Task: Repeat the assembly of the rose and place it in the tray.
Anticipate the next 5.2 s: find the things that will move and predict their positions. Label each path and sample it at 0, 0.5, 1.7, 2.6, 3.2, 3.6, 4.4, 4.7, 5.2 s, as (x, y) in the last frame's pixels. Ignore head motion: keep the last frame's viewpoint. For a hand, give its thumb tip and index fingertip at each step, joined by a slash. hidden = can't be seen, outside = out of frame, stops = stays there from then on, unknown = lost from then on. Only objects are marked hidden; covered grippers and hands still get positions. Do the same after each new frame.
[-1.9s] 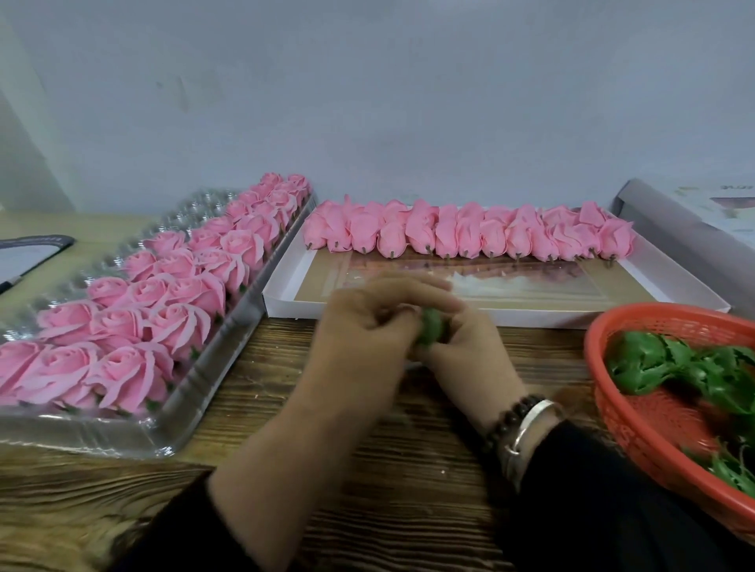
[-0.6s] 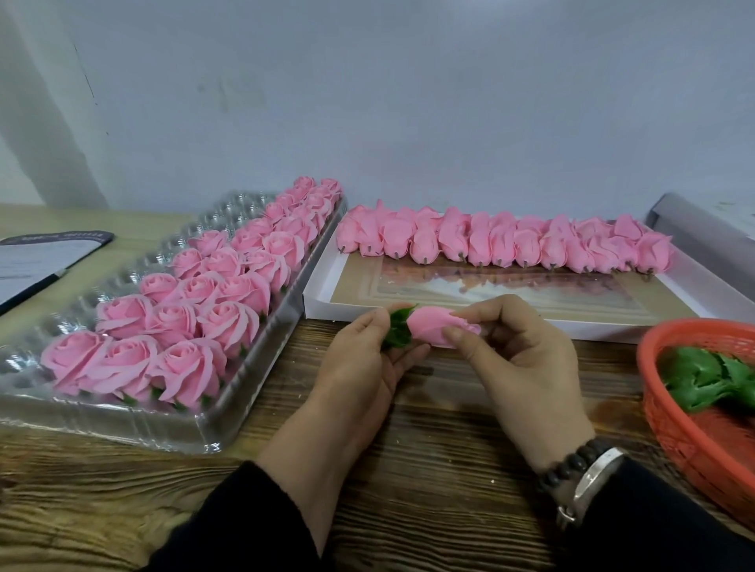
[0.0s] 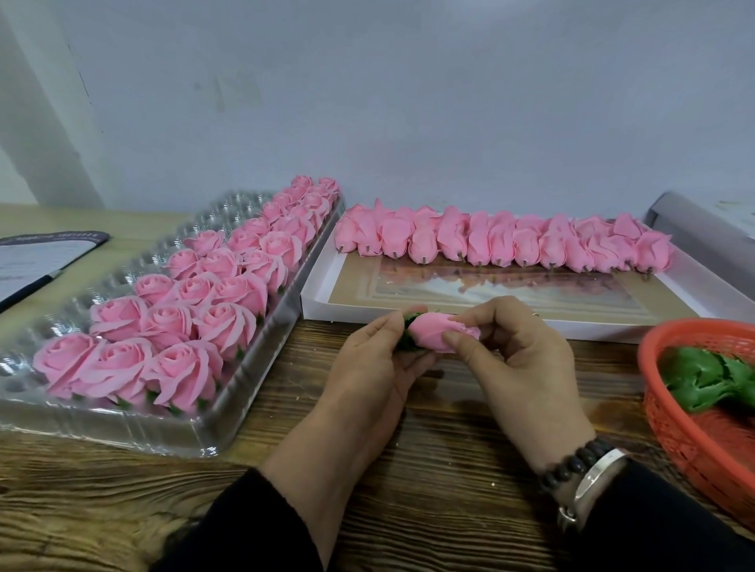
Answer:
pink rose head: (439, 331) (444, 332) (366, 317) (395, 319) (427, 343) (431, 352) (444, 374) (459, 365) (444, 354)
green plastic calyx: (408, 334) (419, 335) (399, 347) (429, 351) hidden hidden hidden hidden hidden
left hand: (401, 311)/(432, 309) (416, 313)/(447, 312) (429, 311)/(429, 317) (457, 313)/(466, 323) (448, 358)/(454, 340) (457, 385)/(437, 318) (474, 363)/(491, 356) (482, 371)/(506, 357) (472, 360)/(483, 369)
right hand: (438, 337)/(449, 335) (435, 335)/(447, 336) (451, 355)/(442, 312) (399, 367)/(408, 361) (413, 365)/(397, 310) (421, 360)/(414, 354) (437, 313)/(394, 314) (412, 349)/(386, 338) (400, 377)/(394, 299)

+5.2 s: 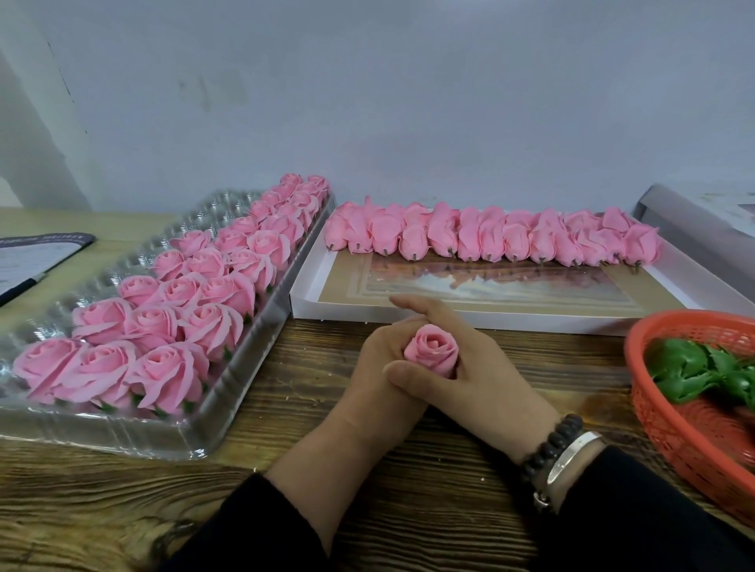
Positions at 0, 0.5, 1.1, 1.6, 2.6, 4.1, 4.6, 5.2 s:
pink rose head: (432, 350) (418, 354) (440, 347) (435, 338) (430, 353) (452, 354) (463, 347) (444, 350)
left hand: (461, 356)/(471, 365) (449, 343)/(464, 349) (461, 352)/(477, 355) (453, 335)/(456, 354) (455, 334)/(470, 345) (473, 373)/(486, 383) (475, 362)/(484, 350) (479, 368)/(482, 364)
right hand: (386, 375)/(381, 296) (426, 316)/(382, 303) (398, 345)/(380, 312) (404, 337)/(403, 267) (411, 314)/(384, 306) (399, 359)/(389, 297) (417, 328)/(385, 314) (471, 303)/(417, 285)

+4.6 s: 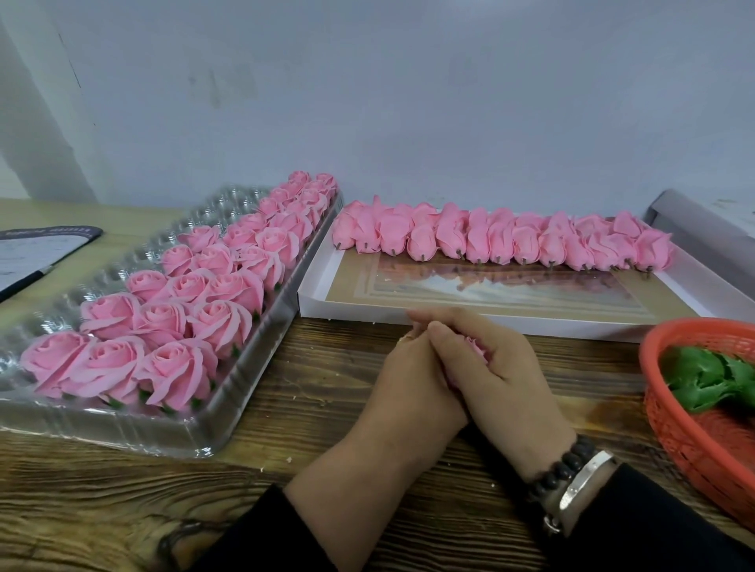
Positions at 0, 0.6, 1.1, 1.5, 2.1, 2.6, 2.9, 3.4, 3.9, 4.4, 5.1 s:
pink rose head: (474, 350) (455, 353) (478, 354) (471, 351) (459, 346) (417, 327) (410, 328) (417, 348) (435, 340) stops
left hand: (486, 365)/(495, 353) (491, 371)/(494, 368) (484, 361)/(492, 339) (483, 385)/(501, 401) (480, 358)/(491, 353) (464, 336)/(469, 328) (445, 342)/(452, 331) (438, 358)/(448, 351) (450, 356)/(435, 287) (461, 346)/(450, 308) (446, 341)/(442, 327)
right hand: (429, 330)/(397, 315) (486, 306)/(430, 287) (433, 335)/(393, 324) (418, 349)/(375, 331) (431, 343)/(386, 320) (456, 308)/(440, 283) (417, 338)/(408, 293) (407, 354)/(384, 334) (433, 347)/(418, 328) (448, 332)/(447, 284) (480, 312)/(474, 276)

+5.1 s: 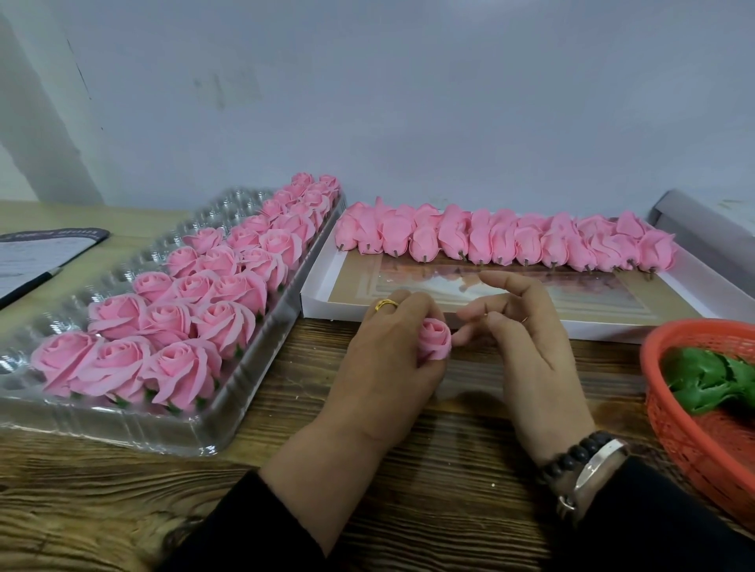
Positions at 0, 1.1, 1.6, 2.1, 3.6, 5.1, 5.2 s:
pink rose head: (433, 340) (223, 198) (229, 225) (234, 229) (226, 219) stops
pink rose head: (423, 244) (423, 244) (423, 244) (423, 244) (420, 241) (405, 307) (409, 310)
left hand: (447, 341)/(443, 328) (232, 220)/(223, 200) (216, 233)/(229, 229) (222, 232)/(234, 227) (419, 305)/(440, 313) (460, 308)/(470, 298) (467, 314)/(471, 299)
right hand: (481, 312)/(474, 277) (423, 364)/(414, 339) (423, 369)/(414, 344) (425, 372)/(416, 348) (428, 272)/(402, 240) (437, 319)/(414, 313) (443, 326)/(417, 315)

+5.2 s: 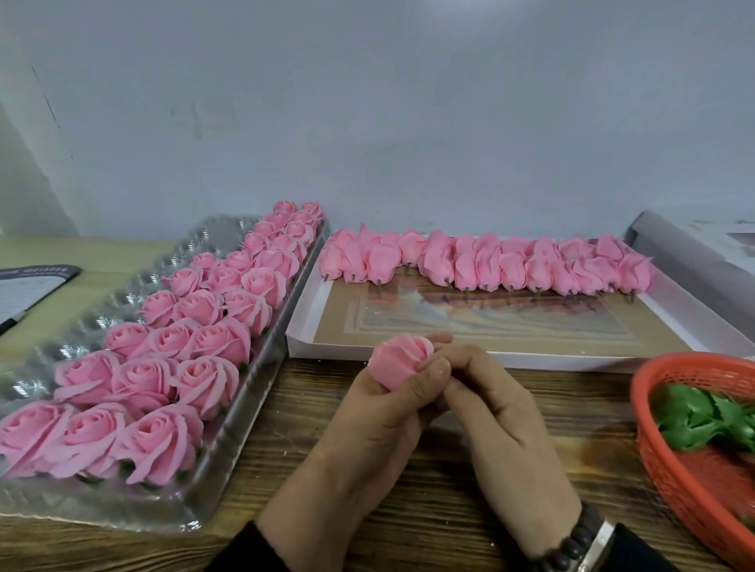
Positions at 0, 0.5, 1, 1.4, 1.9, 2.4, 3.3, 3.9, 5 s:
pink rose head: (400, 361) (424, 380) (414, 379) (385, 362) (392, 366) (387, 366) (429, 395) (370, 360) (404, 378)
left hand: (460, 374)/(462, 345) (465, 397)/(470, 363) (462, 396)/(459, 379) (456, 370)/(446, 357) (441, 355)/(452, 356) (435, 366)/(427, 366) (457, 402)/(443, 377) (432, 355)/(429, 360) (435, 397)/(421, 328)
right hand: (435, 380)/(408, 369) (430, 394)/(430, 344) (444, 380)/(437, 337) (397, 416)/(407, 366) (389, 407)/(399, 382) (429, 378)/(426, 359) (422, 398)/(421, 395) (396, 411)/(413, 362) (408, 405)/(395, 331)

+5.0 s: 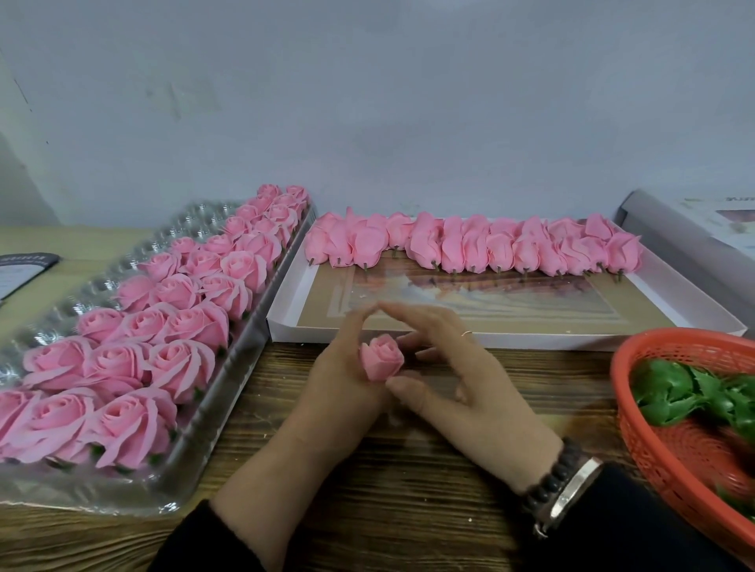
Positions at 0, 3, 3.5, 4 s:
pink rose head: (381, 357) (397, 375) (398, 376) (420, 379)
right hand: (385, 385)/(370, 310) (401, 372)/(402, 358) (403, 373)/(401, 358) (409, 366)/(407, 350)

